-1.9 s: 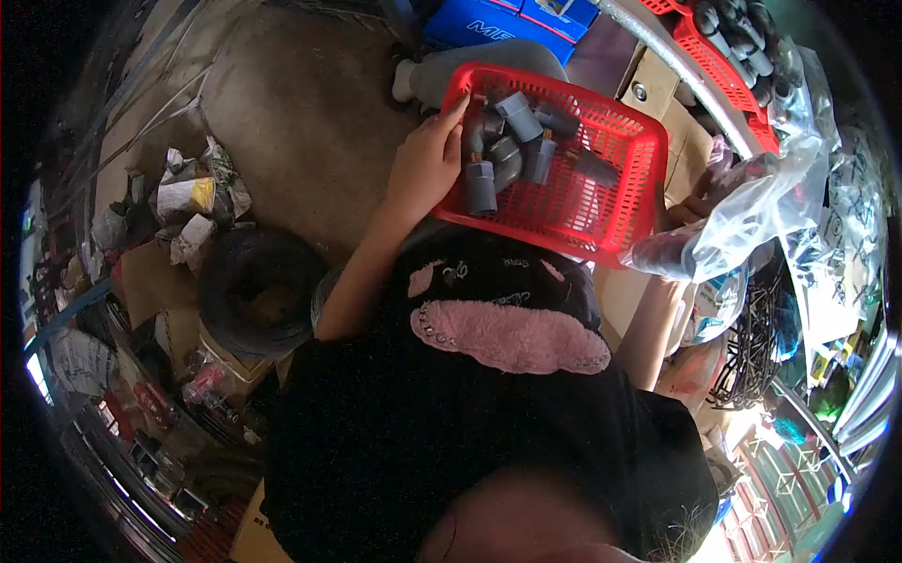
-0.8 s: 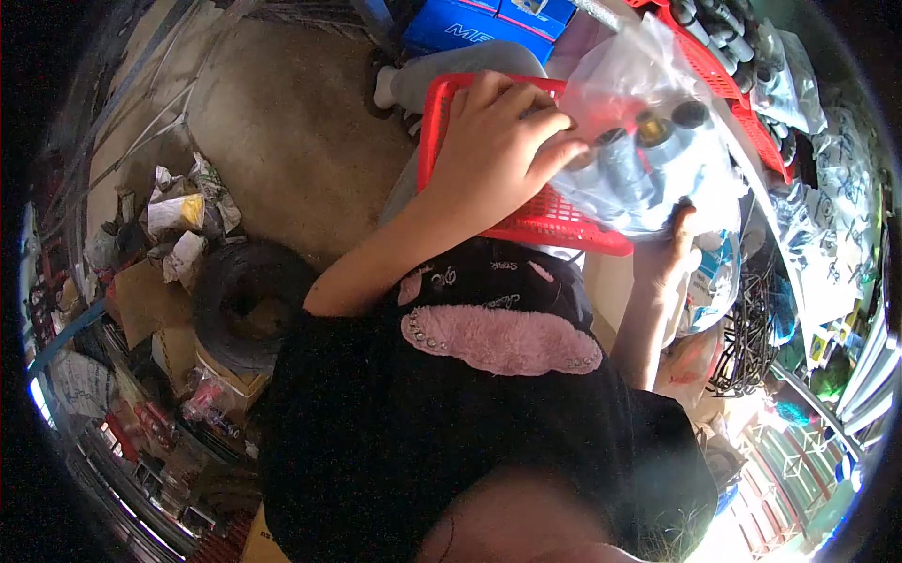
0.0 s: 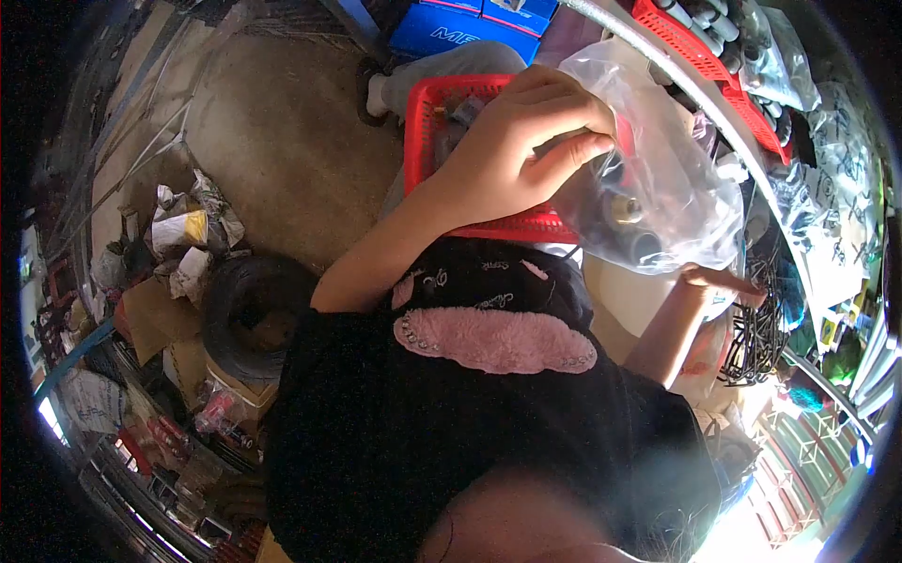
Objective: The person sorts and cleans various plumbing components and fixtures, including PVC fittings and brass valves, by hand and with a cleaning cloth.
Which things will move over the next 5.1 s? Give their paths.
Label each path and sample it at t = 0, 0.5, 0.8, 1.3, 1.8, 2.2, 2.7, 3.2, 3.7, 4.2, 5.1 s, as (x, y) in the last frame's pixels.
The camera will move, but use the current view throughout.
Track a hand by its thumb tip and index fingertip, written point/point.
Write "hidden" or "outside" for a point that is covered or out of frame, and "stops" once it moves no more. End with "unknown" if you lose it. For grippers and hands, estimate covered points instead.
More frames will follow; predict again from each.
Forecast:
clear plastic bag: (648, 169) (647, 172) (651, 173) (633, 174) (616, 167) (604, 155) (551, 154) (506, 151) (538, 162) (568, 164) (586, 145)
left hand: (602, 140)/(601, 136) (607, 157)/(615, 138) (616, 180)/(619, 162) (593, 238)/(600, 199) (579, 228)/(590, 194) (545, 226)/(562, 214) (492, 206)/(495, 193) (447, 133)/(461, 110) (480, 149)/(487, 122) (433, 139)/(428, 116) (451, 143)/(442, 123)
right hand: (767, 201)/(699, 150) (636, 109)/(626, 98) (650, 102)/(637, 86) (672, 102)/(658, 88) (635, 106)/(619, 89) (664, 84)/(651, 69) (616, 125)/(603, 93) (559, 147)/(539, 148) (607, 167)/(605, 147) (638, 171)/(643, 169) (650, 141)/(663, 142)

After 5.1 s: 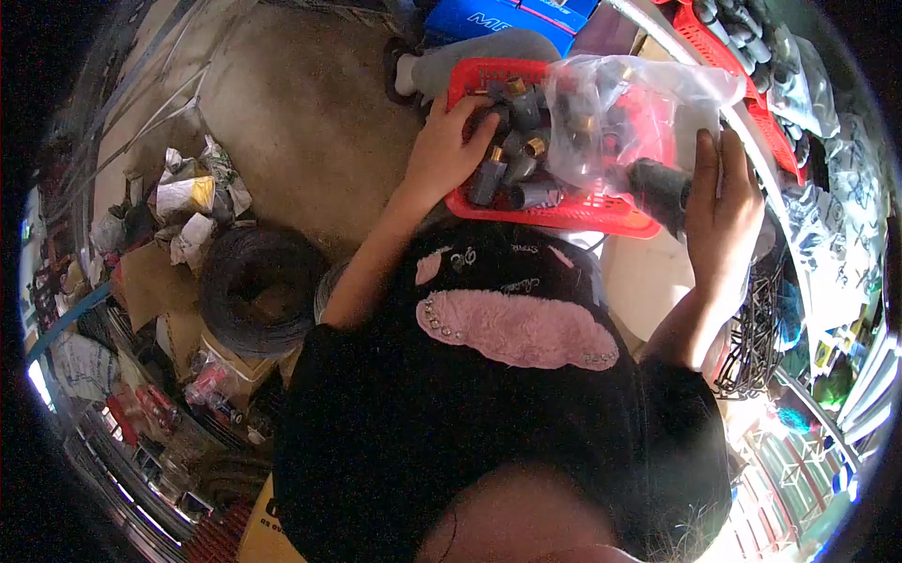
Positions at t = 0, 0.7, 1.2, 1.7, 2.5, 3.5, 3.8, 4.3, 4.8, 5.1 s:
clear plastic bag: (637, 138) (560, 120) (561, 128) (571, 105) (734, 232) hidden hidden hidden hidden hidden
gray adapter with brass thread: hidden hidden hidden hidden (572, 101) (572, 101) (572, 101) (513, 88) (468, 86) (451, 83)
left hand: (494, 122)/(485, 102) (490, 119)/(478, 81) (477, 123)/(475, 92) (479, 121)/(474, 94) (477, 104)/(445, 58) (464, 115)/(465, 87) (568, 109)/(576, 65) (499, 64)/(502, 64) (444, 82)/(445, 69) (413, 72)/(426, 68)
right hand: (697, 142)/(707, 145) (636, 81)/(633, 68) (637, 163)/(660, 115) (693, 119)/(701, 87) (777, 280)/(775, 272) (648, 154)/(656, 133) (621, 152)/(653, 132) (574, 165)/(587, 141) (585, 118)/(600, 109) (558, 103)/(571, 73)

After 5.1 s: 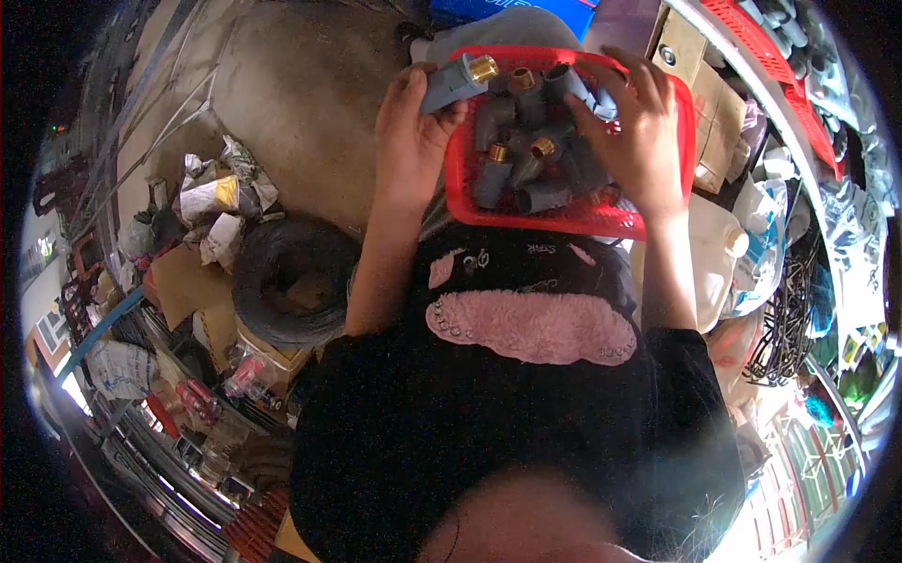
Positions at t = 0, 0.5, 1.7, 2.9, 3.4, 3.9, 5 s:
gray adapter with brass thread: (457, 82) (423, 95) (444, 115) (501, 122) (465, 134) (472, 146) (460, 148)
gray PVC elbow fitting: hidden (501, 84) (537, 75) (554, 80) (555, 127) (563, 160) (597, 174)
left hand: (410, 78)/(426, 70) (378, 99)/(389, 86) (411, 141)/(411, 115) (479, 165)/(475, 147) (442, 165)/(416, 126) (443, 164)/(428, 126) (419, 145)/(451, 131)
right hand: (577, 99)/(589, 64) (504, 129)/(498, 90) (535, 91)/(550, 53) (571, 104)/(528, 75) (560, 160)/(550, 95) (553, 194)/(553, 139) (634, 133)/(582, 141)

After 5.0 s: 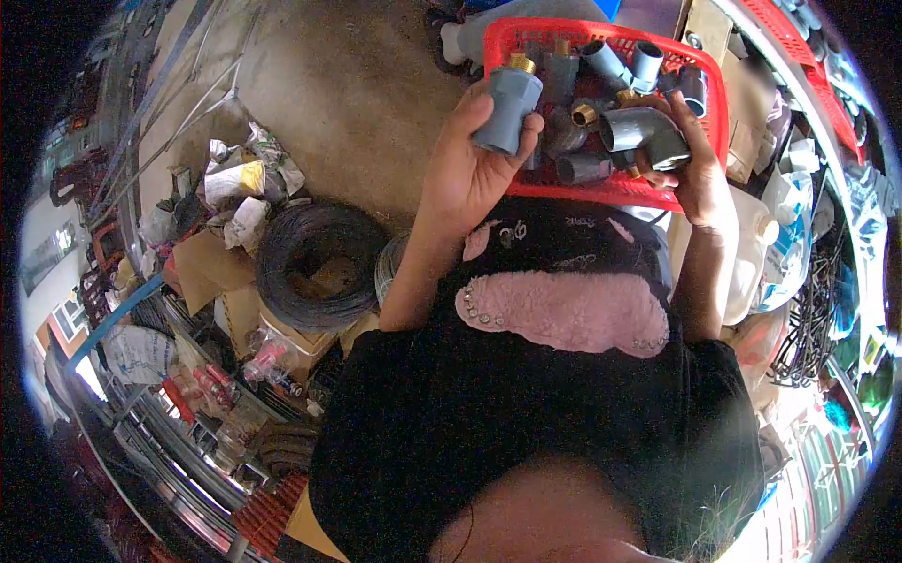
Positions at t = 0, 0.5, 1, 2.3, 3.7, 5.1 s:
gray adapter with brass thread: (507, 106) (470, 90) (512, 111) (535, 89) (580, 77) hidden
gray PVC elbow fitting: (644, 134) (701, 123) (682, 130) hidden hidden hidden
gray adapter with brass thread: hidden hidden hidden hidden (693, 100) (605, 86)
left hand: (469, 94)/(500, 85) (474, 112)/(468, 65) (544, 117)/(533, 87) (546, 88)/(526, 52) (586, 101)/(592, 53) (559, 85)/(571, 67)
right hand: (678, 93)/(627, 102) (724, 121)/(711, 101) (678, 152)/(698, 111) (599, 99)/(612, 52) (713, 109)/(701, 78) (602, 135)/(621, 94)

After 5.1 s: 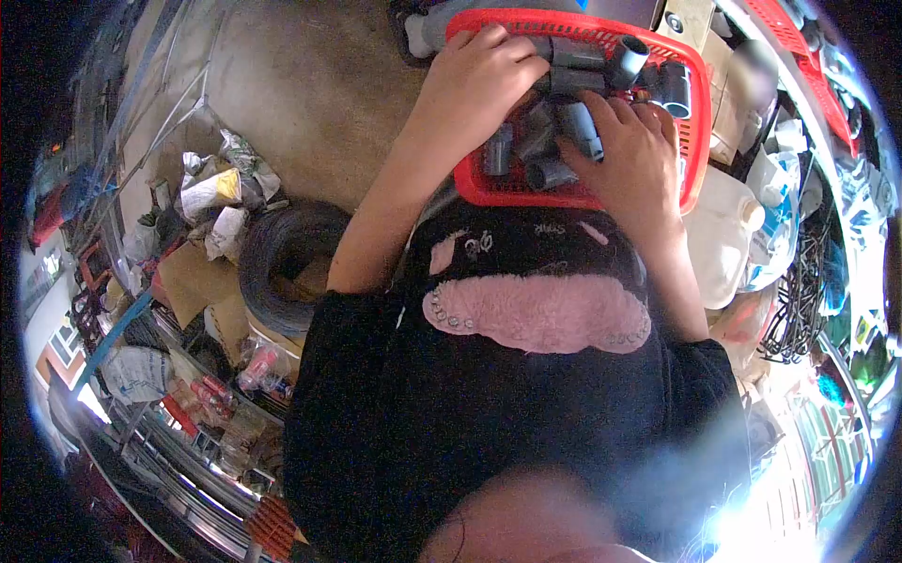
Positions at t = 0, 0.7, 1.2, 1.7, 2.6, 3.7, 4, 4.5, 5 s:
gray adapter with brass thread: (496, 152) (502, 146) (490, 115) (371, 141) (527, 135) (455, 104) (462, 94) (492, 97) (511, 139)
gray adapter with brass thread: (579, 129) (613, 127) (604, 125) (543, 143) (484, 202) (467, 173) (485, 163) (561, 107) (548, 120)
left hand: (522, 88)/(535, 67) (505, 164)/(500, 120) (480, 136)/(463, 90) (334, 115)/(391, 58) (508, 142)/(519, 108) (419, 92)/(441, 92) (425, 88)/(448, 82) (493, 117)/(425, 76) (504, 157)/(505, 117)
right hand: (570, 141)/(590, 95) (643, 137)/(627, 90) (627, 105)/(595, 90) (549, 154)/(537, 118) (576, 130)/(572, 96) (641, 134)/(643, 102) (553, 150)/(562, 101) (567, 132)/(550, 78) (569, 131)/(555, 98)

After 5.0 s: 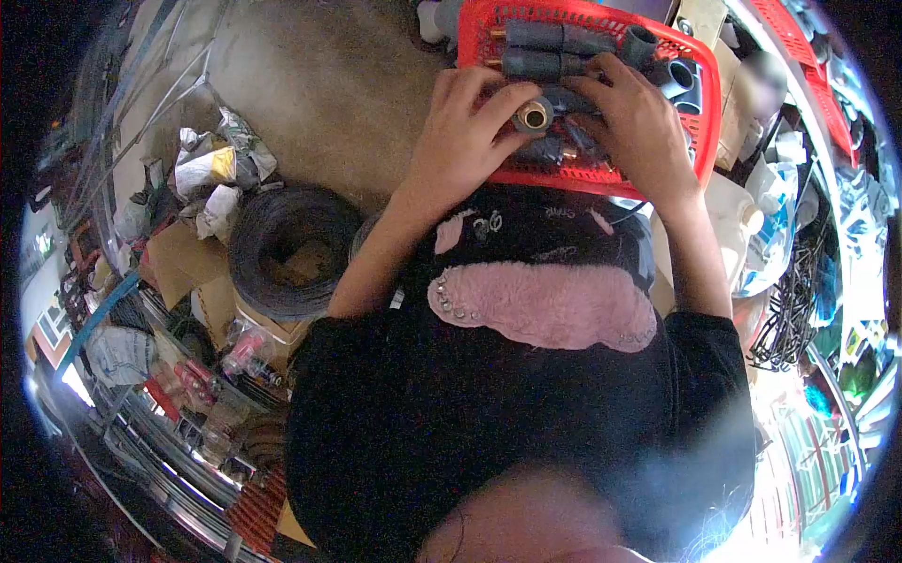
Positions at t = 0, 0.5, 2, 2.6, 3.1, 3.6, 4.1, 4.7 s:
gray adapter with brass thread: (531, 114) (524, 102) (547, 96) hidden hidden hidden (559, 94) (567, 99)
gray adapter with brass thread: (568, 100) (577, 101) (604, 98) (613, 98) stops
gray adapter with brass thread: hidden hidden hidden (634, 134) (632, 130) (613, 144) (596, 133) (619, 143)
left hand: (523, 132)/(529, 89) (515, 127)/(509, 81) (513, 105)/(518, 87) (566, 121)/(575, 87) (570, 123)/(579, 90) (558, 108)/(573, 87) (526, 102)/(533, 84) (536, 113)/(545, 93)
right hand: (588, 112)/(577, 78) (612, 119)/(599, 82) (612, 120)/(626, 77) (622, 131)/(652, 93) (614, 119)/(645, 88) (595, 155)/(613, 109) (591, 143)/(603, 101) (604, 162)/(608, 98)

